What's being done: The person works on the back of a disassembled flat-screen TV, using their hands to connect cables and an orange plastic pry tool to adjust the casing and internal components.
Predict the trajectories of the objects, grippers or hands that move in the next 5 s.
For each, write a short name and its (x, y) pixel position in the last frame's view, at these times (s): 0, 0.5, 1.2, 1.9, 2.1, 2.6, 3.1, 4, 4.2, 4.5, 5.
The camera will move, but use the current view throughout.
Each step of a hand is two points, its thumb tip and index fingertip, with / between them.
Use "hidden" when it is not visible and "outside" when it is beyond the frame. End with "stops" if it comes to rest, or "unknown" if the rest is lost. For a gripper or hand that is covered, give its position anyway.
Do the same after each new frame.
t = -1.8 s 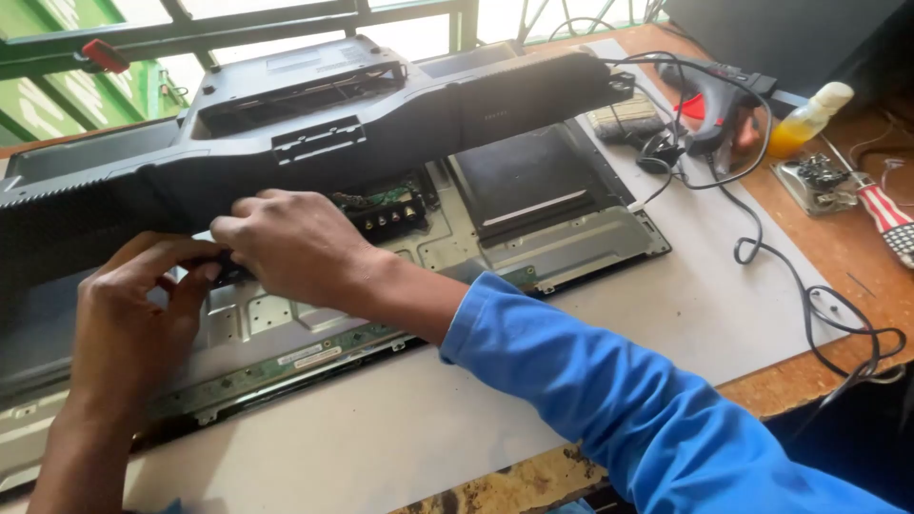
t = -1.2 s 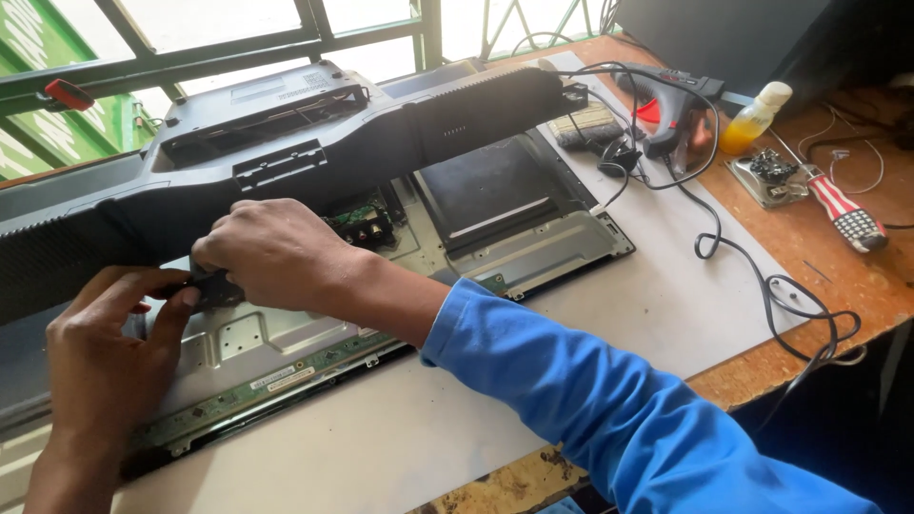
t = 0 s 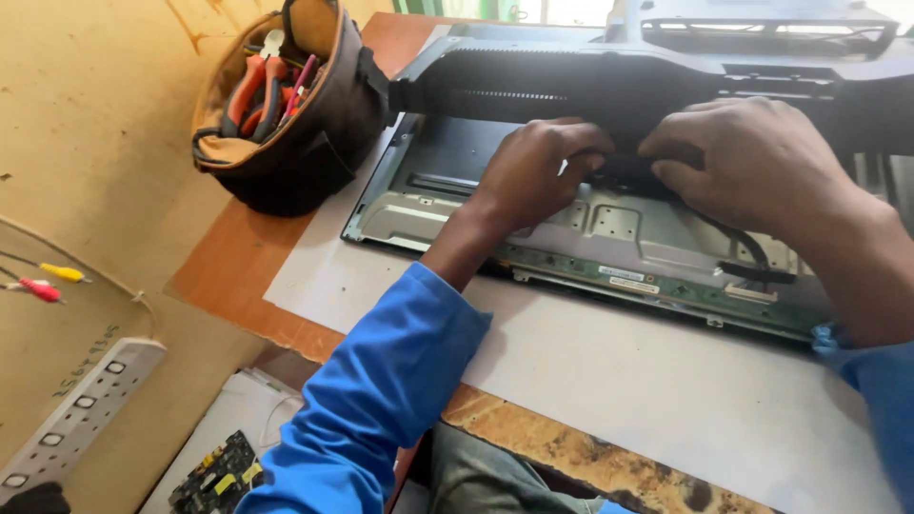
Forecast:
black AV port bracket: (636, 174) (639, 158) (643, 126) (663, 186) (652, 185) (756, 195) (742, 192) (622, 172) (620, 171) (619, 170) (612, 167)
left hand: (594, 157)/(609, 153) (578, 144)/(603, 141) (593, 140)/(610, 130) (579, 163)/(599, 158) (570, 163)/(592, 154) (583, 167)/(595, 164) (575, 164)/(595, 163) (586, 176)/(586, 160) (584, 176)/(586, 159) (585, 176)/(588, 160) (585, 173)/(596, 151)
right hand: (661, 168)/(643, 148) (661, 160)/(652, 148) (645, 150)/(649, 152) (703, 164)/(673, 158) (681, 161)/(655, 156) (623, 164)/(603, 156) (601, 193)/(605, 156) (641, 203)/(606, 198) (636, 195)/(607, 192) (631, 191)/(609, 190) (620, 185)/(621, 194)

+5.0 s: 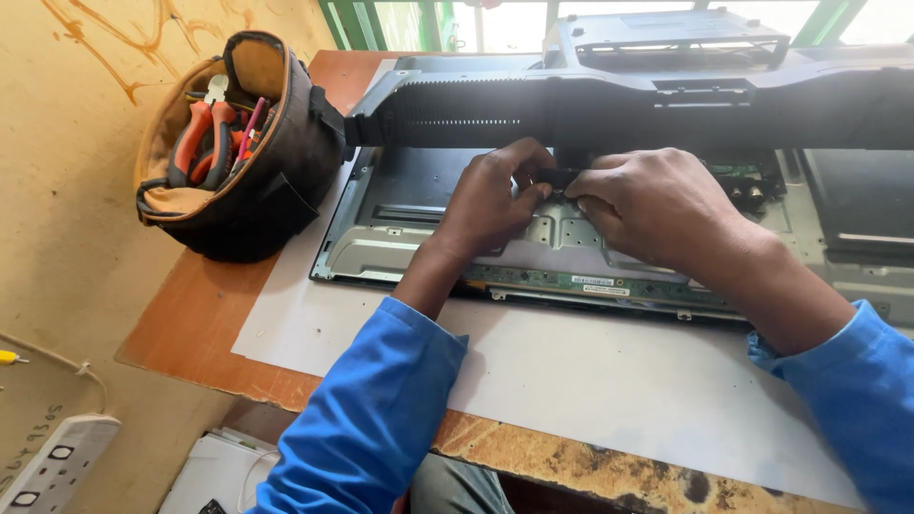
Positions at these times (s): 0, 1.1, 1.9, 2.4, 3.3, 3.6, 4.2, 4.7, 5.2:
black plastic TV back cover: (685, 89) (685, 89) (685, 89) (685, 89) (694, 84) (717, 82) (684, 118) (682, 128) (685, 127)
black AV port bracket: (571, 180) (586, 183) (695, 192) (687, 189) stops
left hand: (545, 187)/(553, 166) (553, 183)/(567, 163) (606, 185)/(614, 176) (620, 150)/(632, 139) (502, 145)/(523, 61) (533, 141)/(541, 61) (490, 163)/(503, 112) (479, 168)/(501, 122) (483, 173)/(504, 125)
right hand: (580, 195)/(582, 204) (593, 180)/(588, 184) (751, 180)/(720, 171) (742, 137)/(731, 132) (843, 149)/(851, 110) (872, 165)/(889, 88) (820, 206)/(860, 146) (791, 183)/(853, 152) (796, 180)/(853, 153)

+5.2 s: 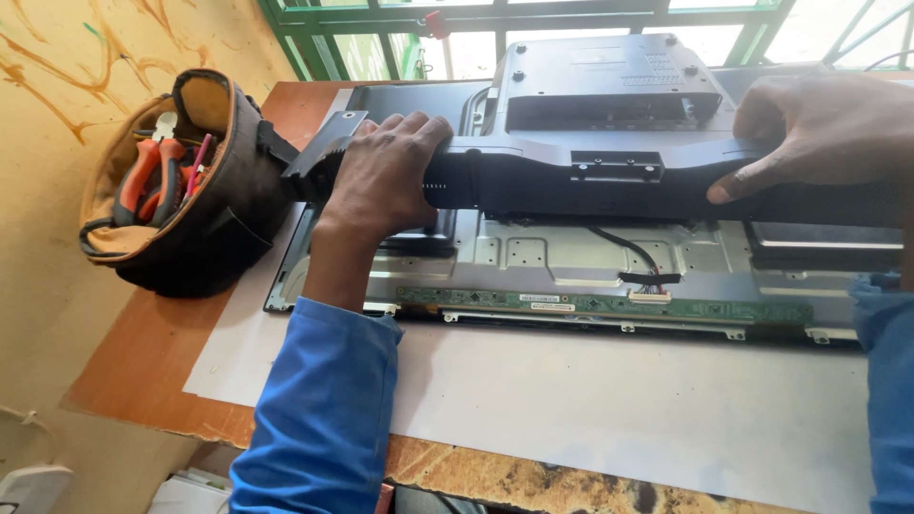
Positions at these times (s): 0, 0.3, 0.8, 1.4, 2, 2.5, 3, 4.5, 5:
black plastic TV back cover: (614, 148) (614, 149) (610, 152) (609, 155) (613, 152) (605, 143) (617, 122) (632, 111) (630, 110)
left hand: (425, 200)/(440, 154) (436, 213)/(441, 161) (458, 218)/(452, 154) (493, 228)/(478, 152) (493, 224)/(480, 150) (489, 208)/(474, 132) (571, 188)/(539, 162) (516, 208)/(522, 183) (499, 208)/(528, 191)
right hand: (711, 196)/(761, 169) (708, 196)/(749, 162) (705, 197)/(740, 151) (687, 202)/(707, 142) (623, 237)/(610, 128) (619, 208)/(616, 135) (631, 193)/(639, 114) (656, 185)/(670, 98) (658, 185)/(670, 93)

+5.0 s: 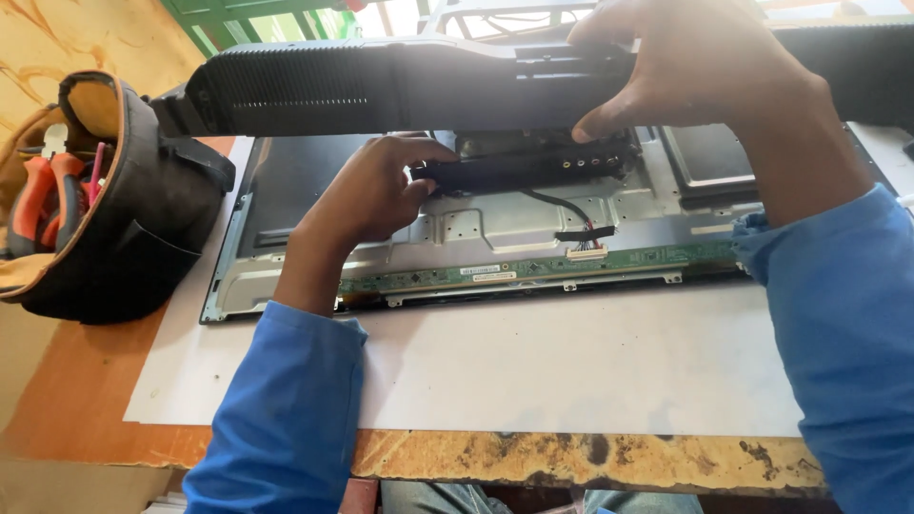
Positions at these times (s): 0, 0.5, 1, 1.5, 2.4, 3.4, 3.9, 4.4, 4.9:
black plastic TV back cover: (543, 66) (540, 73) (542, 81) (542, 80) (551, 75) (551, 84) (549, 84) (550, 87) (552, 70)
left hand: (429, 185)/(456, 164) (460, 190)/(452, 169) (458, 190)/(460, 175) (463, 184)/(461, 177) (436, 191)/(455, 165) (448, 190)/(458, 175) (435, 187)/(458, 167) (451, 186)/(454, 169) (457, 196)/(453, 171)
right hand: (579, 142)/(582, 43) (575, 147)/(582, 56) (571, 153)/(578, 66) (569, 156)/(576, 67) (572, 157)/(575, 76) (572, 162)/(571, 75) (571, 167)/(565, 79) (568, 170)/(566, 83) (582, 141)/(612, 55)

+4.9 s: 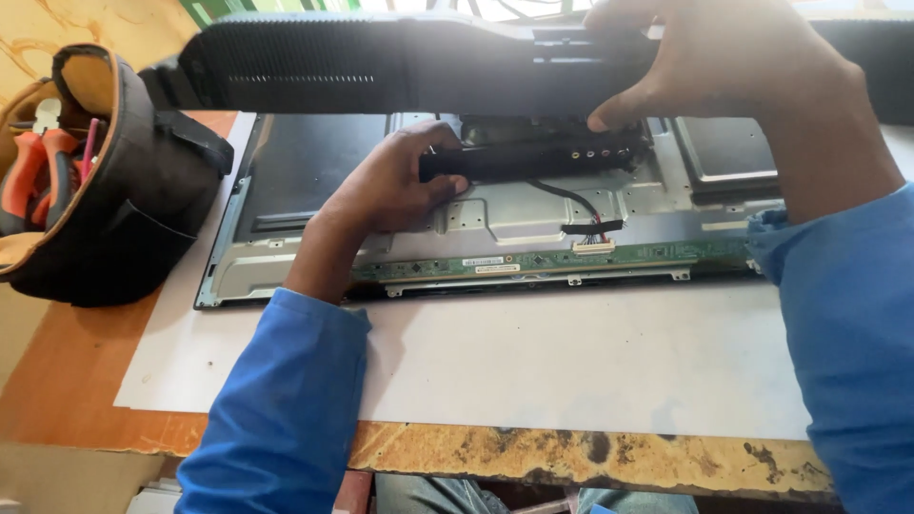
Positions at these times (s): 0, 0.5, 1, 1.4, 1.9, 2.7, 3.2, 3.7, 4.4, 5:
black plastic TV back cover: (564, 54) (585, 0) (571, 5) (575, 22) (566, 46) (563, 54) stops
black AV port bracket: (528, 160) (528, 157) (525, 158) (524, 158) (526, 158) (523, 157) (527, 159) (525, 158) (550, 152) (556, 150)
left hand: (461, 184)/(458, 158) (449, 187)/(457, 159) (450, 187)/(459, 156) (459, 190)/(455, 159) (456, 186)/(460, 158) (449, 185)/(464, 159) (452, 185)/(446, 148) (445, 184)/(446, 150) (421, 164)/(440, 146) (425, 163)/(445, 142)
right hand: (593, 129)/(627, 41) (649, 71)/(792, 27) (644, 71)/(782, 18) (613, 77)/outside (585, 108)/(593, 37) (575, 119)/(584, 52) (577, 118)/(585, 55) (573, 107)/(578, 48) (447, 190)/(449, 190) (457, 175)/(456, 182)

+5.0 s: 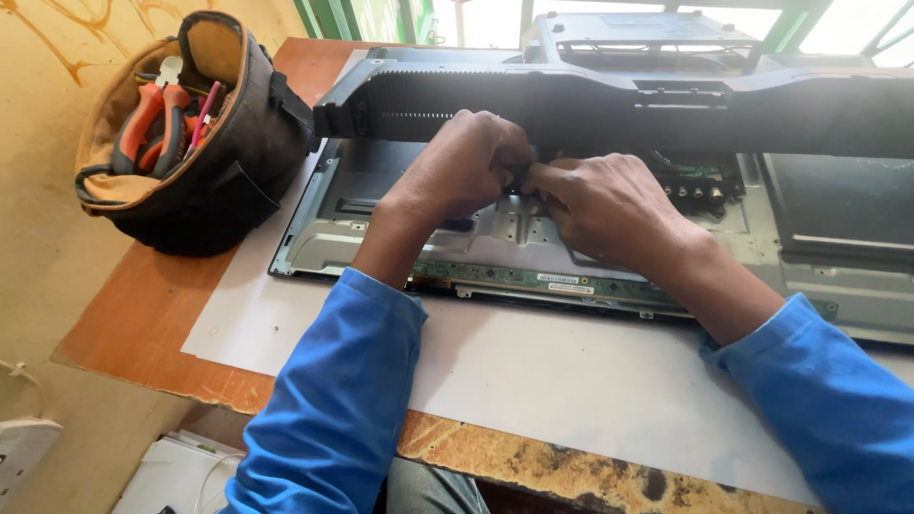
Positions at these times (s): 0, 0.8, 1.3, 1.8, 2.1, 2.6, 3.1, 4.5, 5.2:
black AV port bracket: (657, 186) (550, 194) (598, 187) stops
left hand: (515, 175)/(539, 158) (514, 191)/(526, 170) (604, 224)/(642, 175) (827, 227)/(831, 222) outside outside outside outside (885, 162)/(878, 175)
right hand: (547, 192)/(544, 199) (592, 198)/(579, 193) (769, 187)/(769, 162) outside outside outside outside outside outside

